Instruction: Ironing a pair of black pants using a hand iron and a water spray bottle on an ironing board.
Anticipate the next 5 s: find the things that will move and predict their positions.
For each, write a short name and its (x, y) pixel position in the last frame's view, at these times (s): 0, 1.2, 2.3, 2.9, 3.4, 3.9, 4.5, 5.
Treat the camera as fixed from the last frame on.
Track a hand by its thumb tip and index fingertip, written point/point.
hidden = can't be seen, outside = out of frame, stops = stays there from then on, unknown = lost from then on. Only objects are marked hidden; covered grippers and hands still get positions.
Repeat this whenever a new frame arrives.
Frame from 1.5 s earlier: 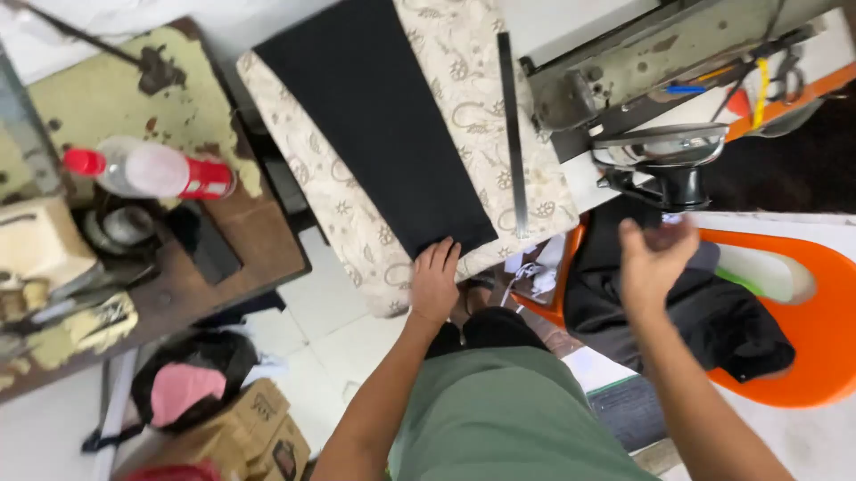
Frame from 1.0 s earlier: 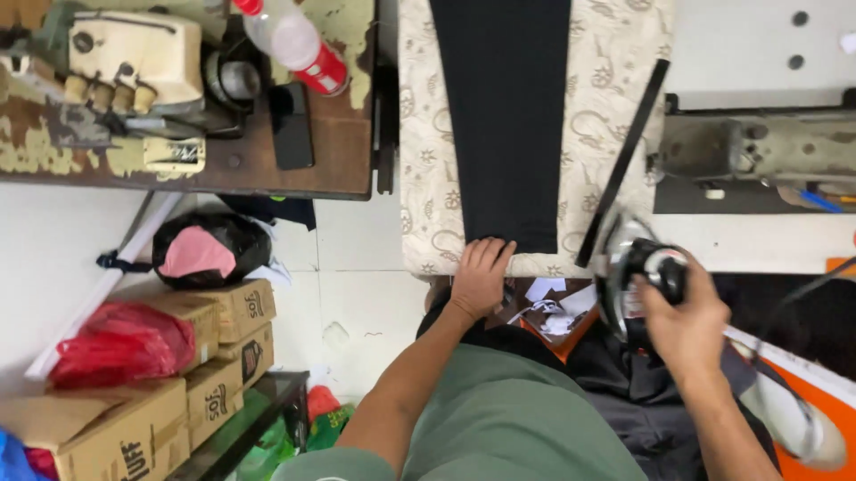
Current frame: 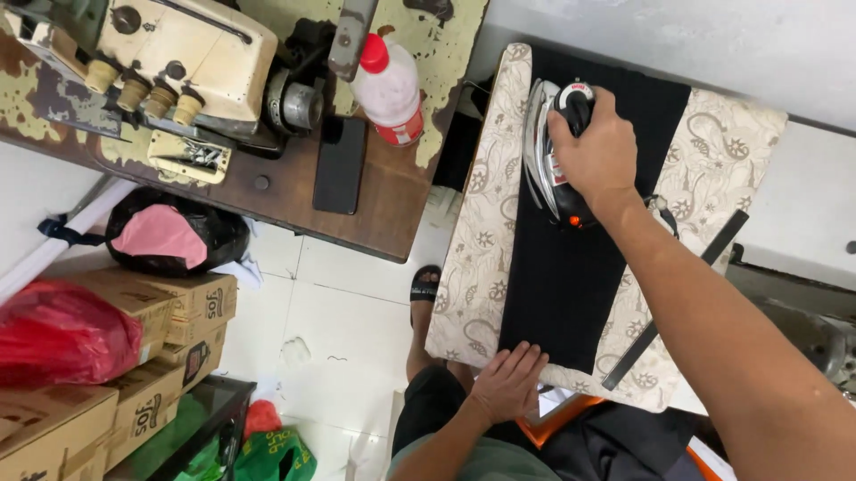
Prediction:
black and chrome hand iron: (562, 151) (555, 127) (647, 186) (683, 169) (685, 163) (685, 172) stops
right hand: (555, 115)/(590, 93) (551, 71)/(569, 55) (672, 138)/(684, 151) (714, 114)/(721, 136) (717, 108)/(723, 133) (716, 118)/(720, 147) stops

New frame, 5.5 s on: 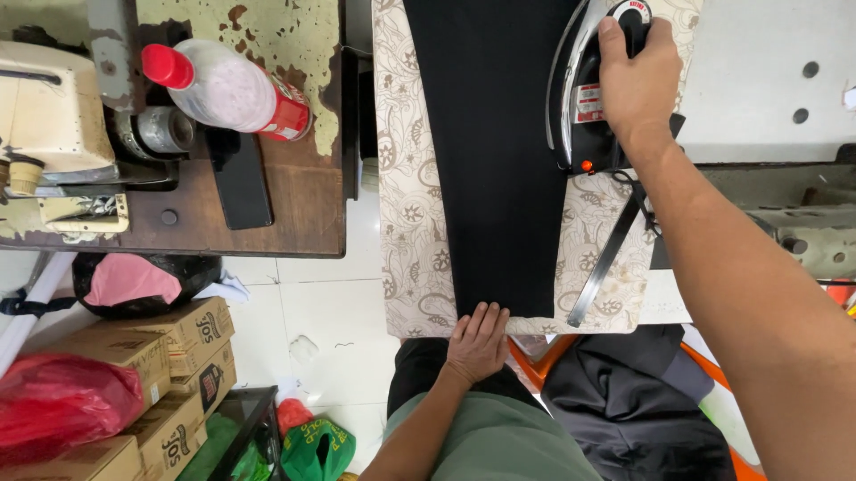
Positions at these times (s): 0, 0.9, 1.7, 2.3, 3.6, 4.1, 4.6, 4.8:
black and chrome hand iron: (595, 90) (578, 202) (554, 216) (452, 135) (463, 198) (473, 212) (448, 142) (435, 91)
left hand: (503, 336)/(507, 310) (504, 335)/(510, 308) (506, 334)/(512, 306) (507, 329)/(513, 302) (503, 332)/(511, 305) (497, 337)/(507, 305) (485, 334)/(504, 312) (487, 334)/(502, 314)
right hand: (611, 20)/(627, 49) (577, 162)/(608, 160) (533, 193)/(564, 169) (422, 96)/(451, 90) (440, 177)/(466, 152) (450, 183)/(484, 165) (428, 103)/(467, 94) (412, 37)/(444, 49)

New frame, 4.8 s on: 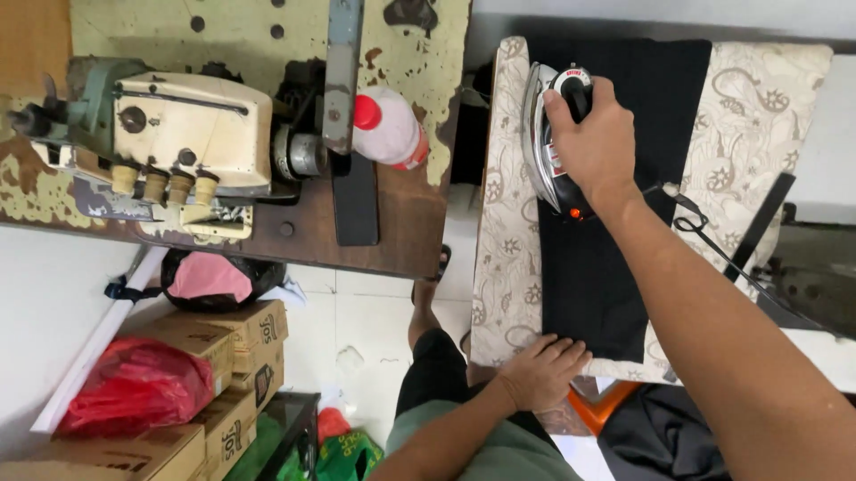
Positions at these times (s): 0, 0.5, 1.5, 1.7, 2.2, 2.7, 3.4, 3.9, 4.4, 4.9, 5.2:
black and chrome hand iron: (562, 139) (559, 103) (565, 100) (599, 186) (682, 123) (685, 119) (674, 194) (657, 230) (652, 347) (664, 353) (671, 352)
left hand: (575, 374)/(590, 355) (572, 370)/(588, 353) (583, 408)/(588, 351) (572, 378)/(587, 351) (573, 380)/(584, 354) (548, 376)/(571, 351) (528, 369)/(532, 362) (565, 374)/(588, 355) (557, 375)/(582, 357) (549, 369)/(576, 352) (550, 370)/(578, 353)
right hand: (550, 92)/(574, 102) (548, 47)/(575, 63) (557, 40)/(590, 30) (599, 149)/(631, 145) (711, 56)/(726, 82) (702, 70)/(710, 92) (674, 159)/(682, 164) (659, 192)/(687, 200) (648, 328)/(670, 314) (651, 343)/(670, 326) (656, 341)/(671, 327)

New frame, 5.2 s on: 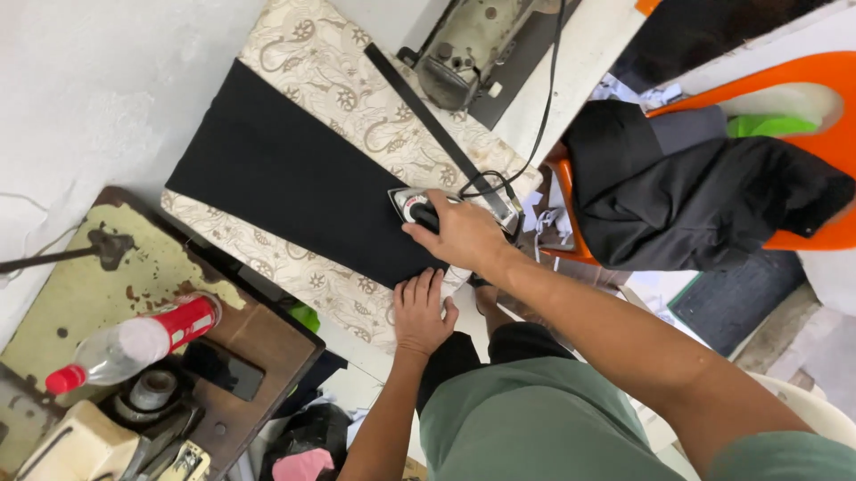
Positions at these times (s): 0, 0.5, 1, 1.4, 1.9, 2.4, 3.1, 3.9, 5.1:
black and chrome hand iron: (439, 218) (445, 222) (442, 219) (442, 224) (444, 227) (448, 225) (412, 191) (380, 177) (412, 222)
left hand: (445, 300)/(440, 271) (451, 296)/(447, 265) (421, 279)/(411, 255) (247, 456)/outside (434, 291)/(435, 275) (440, 291)/(438, 272) outside (427, 287)/(423, 270) (294, 237)/(283, 239)
right hand: (408, 232)/(428, 201) (415, 221)/(440, 190) (420, 224)/(441, 197) (416, 232)/(436, 203) (420, 237)/(440, 205) (426, 221)/(447, 189) (381, 201)/(401, 174) (349, 170)/(375, 141) (378, 209)/(397, 184)

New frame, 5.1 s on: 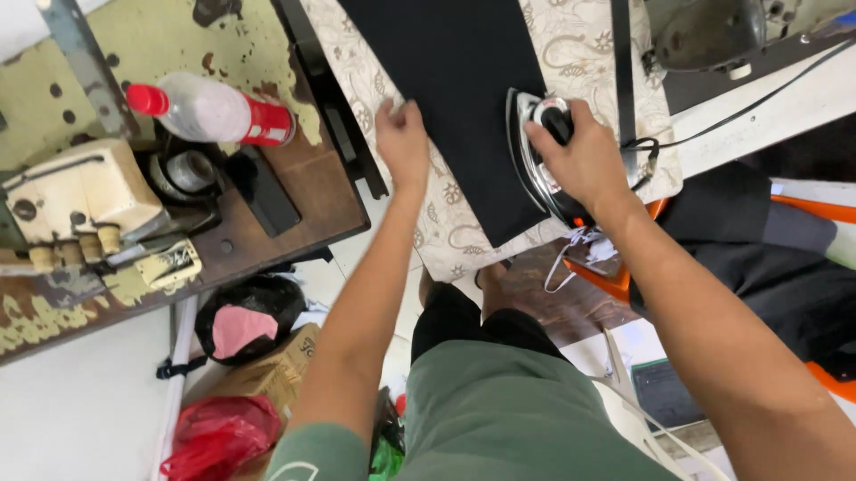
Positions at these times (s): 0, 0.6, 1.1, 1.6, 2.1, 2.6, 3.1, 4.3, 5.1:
black and chrome hand iron: (550, 158) (499, 201) (442, 123) (473, 177) (476, 195) (401, 68) (440, 29) (520, 223) (512, 226)
left hand: (409, 103)/(388, 100) (383, 33)/(384, 46) outside/(343, 1) outside/(356, 2) outside outside outside (491, 241)/(495, 240) (488, 241)/(495, 242)
right hand: (532, 124)/(557, 111) (478, 189)/(509, 167) (418, 105)/(450, 87) (457, 173)/(486, 150) (461, 190)/(493, 167) (371, 31)/(412, 26) outside (488, 209)/(519, 183) (486, 214)/(519, 189)

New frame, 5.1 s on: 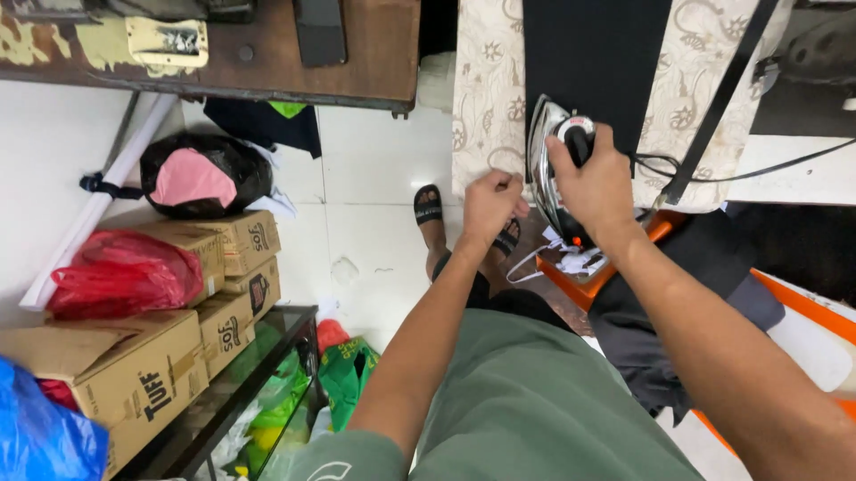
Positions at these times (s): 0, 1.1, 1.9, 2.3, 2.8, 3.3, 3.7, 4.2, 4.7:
black and chrome hand iron: (562, 168) (639, 141) (646, 153) (644, 161) (645, 150) (646, 141) (673, 159) (626, 252) (588, 212)
left hand: (522, 179)/(524, 186) (527, 181)/(519, 188) (529, 178)/(522, 195) (528, 178)/(523, 194) (527, 177)/(522, 186) (560, 160)/(565, 154) (563, 176)/(567, 155) (565, 160)/(560, 157) (572, 137)/(572, 136)
right hand: (547, 141)/(584, 136) (637, 93)/(669, 105) (650, 109)/(664, 132) (647, 119)/(667, 139) (640, 103)/(669, 120) (641, 110)/(661, 124) (676, 116)/(683, 126) (641, 226)/(653, 232) (577, 198)/(602, 194)

